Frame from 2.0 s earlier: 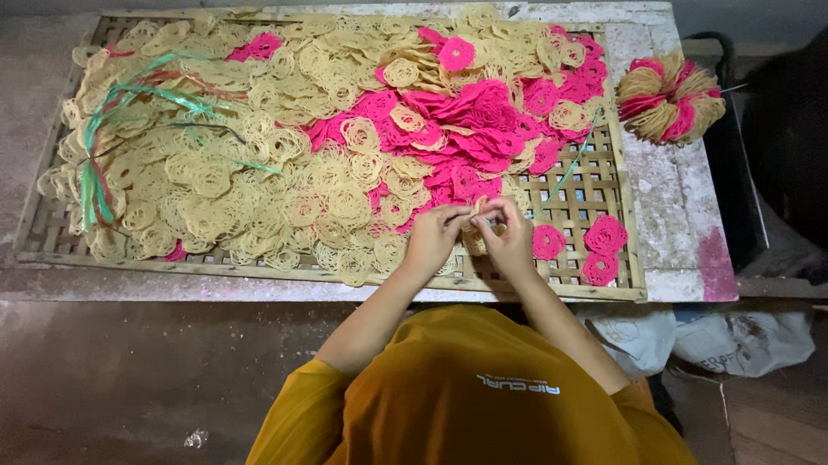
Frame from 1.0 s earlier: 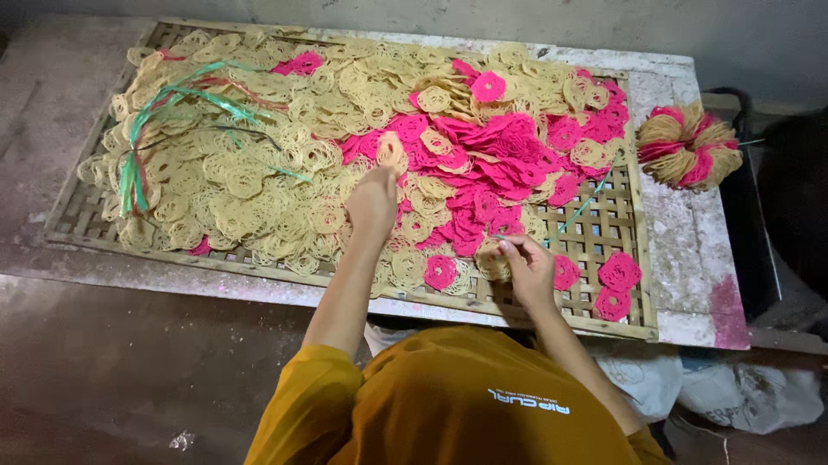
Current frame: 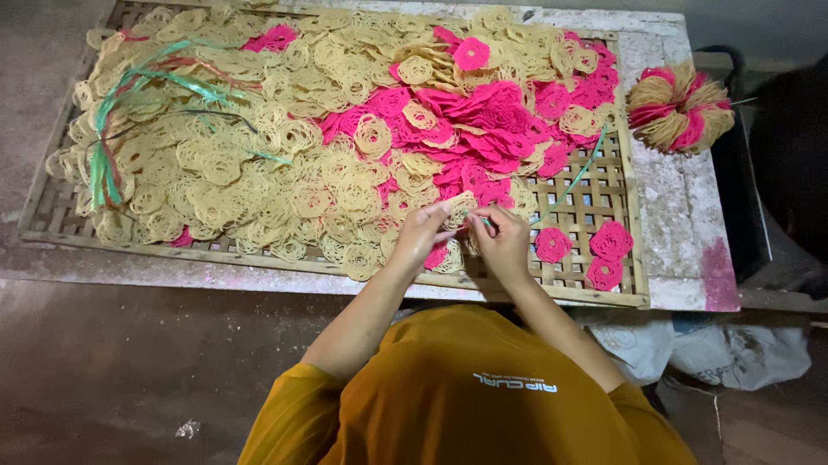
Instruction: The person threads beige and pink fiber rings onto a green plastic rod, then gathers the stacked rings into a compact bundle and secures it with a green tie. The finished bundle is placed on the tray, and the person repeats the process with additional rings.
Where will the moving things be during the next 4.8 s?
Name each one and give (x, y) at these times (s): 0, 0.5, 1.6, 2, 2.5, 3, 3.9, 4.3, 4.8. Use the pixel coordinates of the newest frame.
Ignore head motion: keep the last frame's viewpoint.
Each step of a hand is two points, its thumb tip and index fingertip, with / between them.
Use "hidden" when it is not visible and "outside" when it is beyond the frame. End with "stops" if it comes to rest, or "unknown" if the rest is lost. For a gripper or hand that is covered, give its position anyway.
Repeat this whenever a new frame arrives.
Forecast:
stack of beige and pink rings: (474, 243) (471, 242) (471, 244) (472, 243) (489, 238) (483, 237) (475, 238) stops
beige fiber ring: (457, 209) (457, 209) (457, 210) (460, 219) (491, 234) hidden hidden hidden hidden
beige fiber ring: hidden hidden hidden hidden hidden hidden (462, 203) (467, 205) (480, 213)
left hand: (446, 206)/(458, 201) (448, 206)/(460, 202) (443, 208)/(463, 200) (462, 216)/(467, 210) (464, 207)/(473, 202) (458, 206)/(468, 186) (450, 204)/(455, 195) (454, 203)/(459, 196) (470, 216)/(475, 203)
right hand: (474, 216)/(473, 212) (470, 215)/(474, 215) (469, 221)/(467, 210) (473, 222)/(470, 199) (512, 242)/(505, 234) (488, 220)/(484, 215) (471, 213)/(472, 217) (476, 211)/(478, 216) (478, 215)/(475, 219)

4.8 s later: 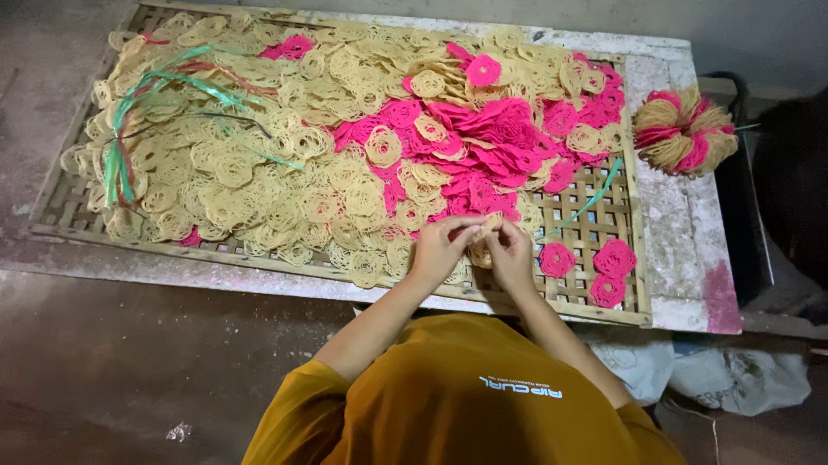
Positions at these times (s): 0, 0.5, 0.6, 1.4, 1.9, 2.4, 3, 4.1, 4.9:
pink fiber ring: hidden hidden hidden (468, 210) (482, 236) (486, 247) hidden hidden hidden
pink fiber ring: hidden hidden hidden hidden hidden hidden (460, 213) (482, 243) hidden
left hand: (476, 230)/(481, 218) (503, 200)/(489, 170) (483, 201)/(468, 171) (470, 214)/(470, 205) (483, 219)/(494, 213) (463, 227)/(470, 213) (451, 206)/(455, 203) (494, 219)/(503, 213) (448, 195)/(455, 190)
right hand: (483, 230)/(480, 234) (504, 224)/(496, 216) (503, 225)/(496, 219) (481, 224)/(485, 228) (517, 230)/(516, 218) (506, 227)/(501, 221) (481, 225)/(478, 229) (496, 226)/(495, 217) (483, 226)/(482, 232)

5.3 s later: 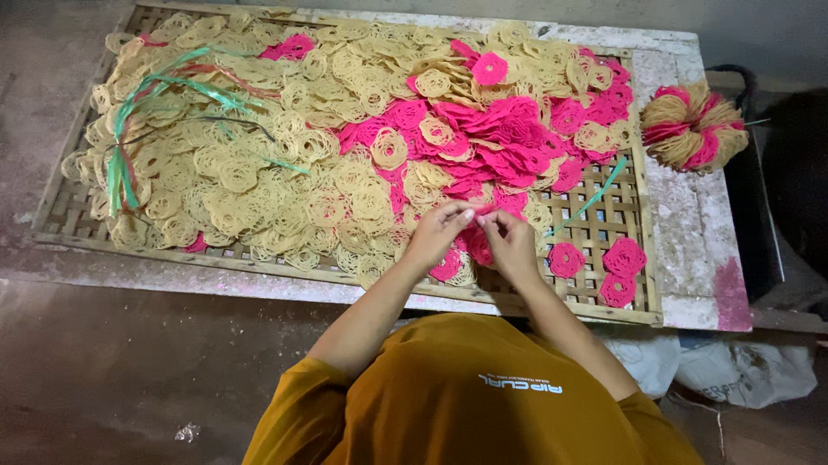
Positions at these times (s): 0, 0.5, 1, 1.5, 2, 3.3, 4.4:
beige fiber ring: hidden hidden (428, 172) (446, 203) (465, 212) hidden hidden
beige fiber ring: hidden hidden hidden hidden (422, 197) (417, 190) (476, 239)
left hand: (470, 214)/(481, 208) (508, 225)/(519, 215) (433, 175)/(436, 162) (441, 200)/(448, 199) (462, 222)/(468, 201) (424, 193)/(412, 176) (469, 222)/(480, 212)
right hand: (483, 221)/(480, 222) (508, 232)/(505, 220) (498, 221)/(491, 217) (471, 220)/(467, 222) (471, 219)/(473, 220) (481, 223)/(473, 225) (501, 220)/(503, 200)

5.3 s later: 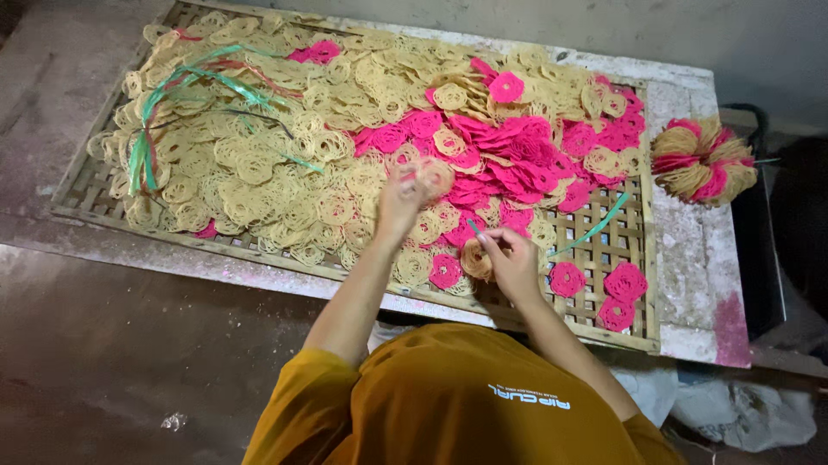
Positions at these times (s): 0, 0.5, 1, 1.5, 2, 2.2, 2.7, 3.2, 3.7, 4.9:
beige fiber ring: (433, 178) (479, 224) (479, 255) hidden hidden hidden hidden hidden hidden hidden
beige fiber ring: hidden hidden hidden (421, 195) (422, 193) (443, 196) (465, 220) (473, 258) hidden hidden
left hand: (423, 184)/(423, 174) (464, 234)/(469, 215) (478, 237)/(483, 227) (408, 206)/(429, 184) (423, 196)/(422, 175) (431, 199)/(440, 193) (456, 228)/(465, 216) (478, 231)/(485, 222) (445, 226)/(453, 214) (455, 224)/(473, 210)
right hand: (483, 237)/(481, 237) (479, 234)/(478, 239) (505, 241)/(501, 230) (499, 240)/(491, 240) (483, 242)/(478, 239) (474, 240)/(471, 241) (473, 234)/(469, 237) (489, 240)/(491, 229) (489, 238)/(484, 233) (470, 235)/(470, 241)

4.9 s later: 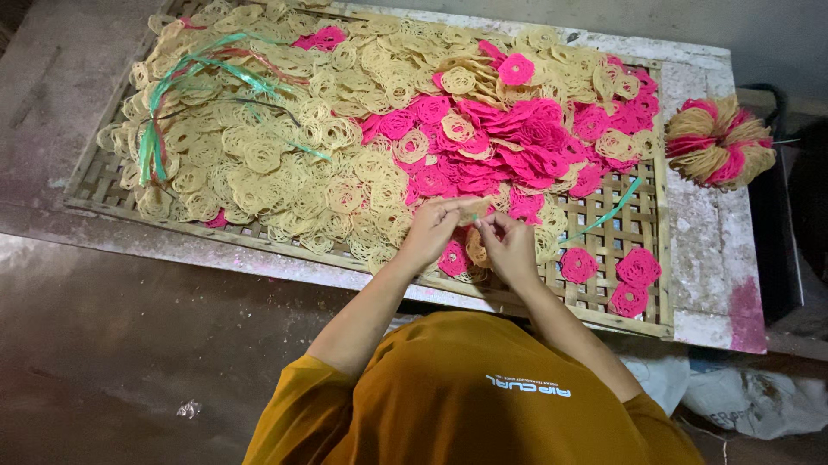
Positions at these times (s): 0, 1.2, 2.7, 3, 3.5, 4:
beige fiber ring: (411, 146) (414, 143) (491, 207) (492, 221) (485, 240) hidden
left hand: (463, 211)/(481, 196) (432, 152)/(423, 128) (461, 213)/(475, 201) (480, 220)/(485, 210) (488, 203)/(494, 186) (463, 195)/(462, 195)
right hand: (479, 222)/(478, 228) (500, 228)/(492, 228) (488, 219)/(483, 220) (488, 226)/(484, 220) (505, 222)/(499, 220) (505, 225)/(499, 223)

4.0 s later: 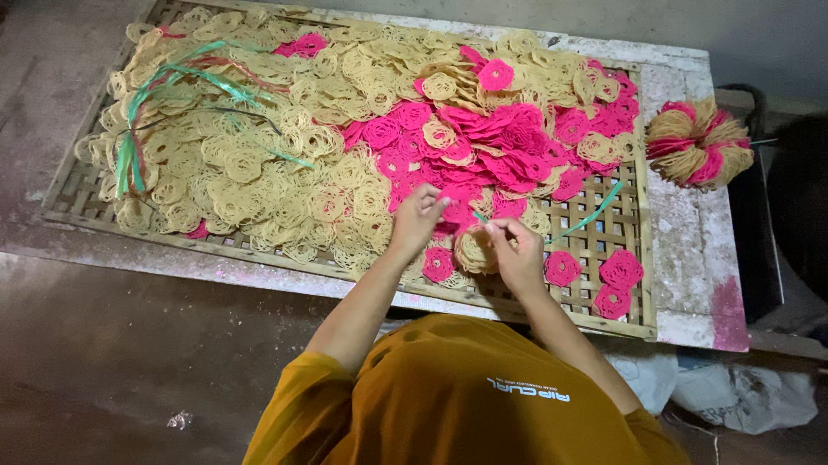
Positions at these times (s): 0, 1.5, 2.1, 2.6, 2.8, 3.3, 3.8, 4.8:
stack of beige and pink rings: (476, 252) (468, 253) (481, 244) (480, 246) (472, 245) (466, 246) (464, 246) (456, 249)
pink fiber ring: (448, 207) (468, 213) (477, 236) (476, 242) (468, 240) (462, 244) (460, 245) hidden
pink fiber ring: hidden hidden hidden hidden (418, 183) (414, 180) (436, 191) (426, 193)
left hand: (448, 199)/(447, 199) (459, 218)/(465, 208) (452, 206)/(459, 190) (447, 212)/(443, 192) (433, 168)/(434, 166) (412, 159)/(419, 163) (419, 185)/(429, 172) (415, 176)/(423, 168)
right hand: (490, 227)/(484, 226) (476, 222)/(478, 219) (498, 222)/(489, 219) (496, 227)/(487, 226) (484, 229)/(476, 226) (470, 228)/(463, 225) (470, 227)/(463, 224) (451, 221)/(447, 217)

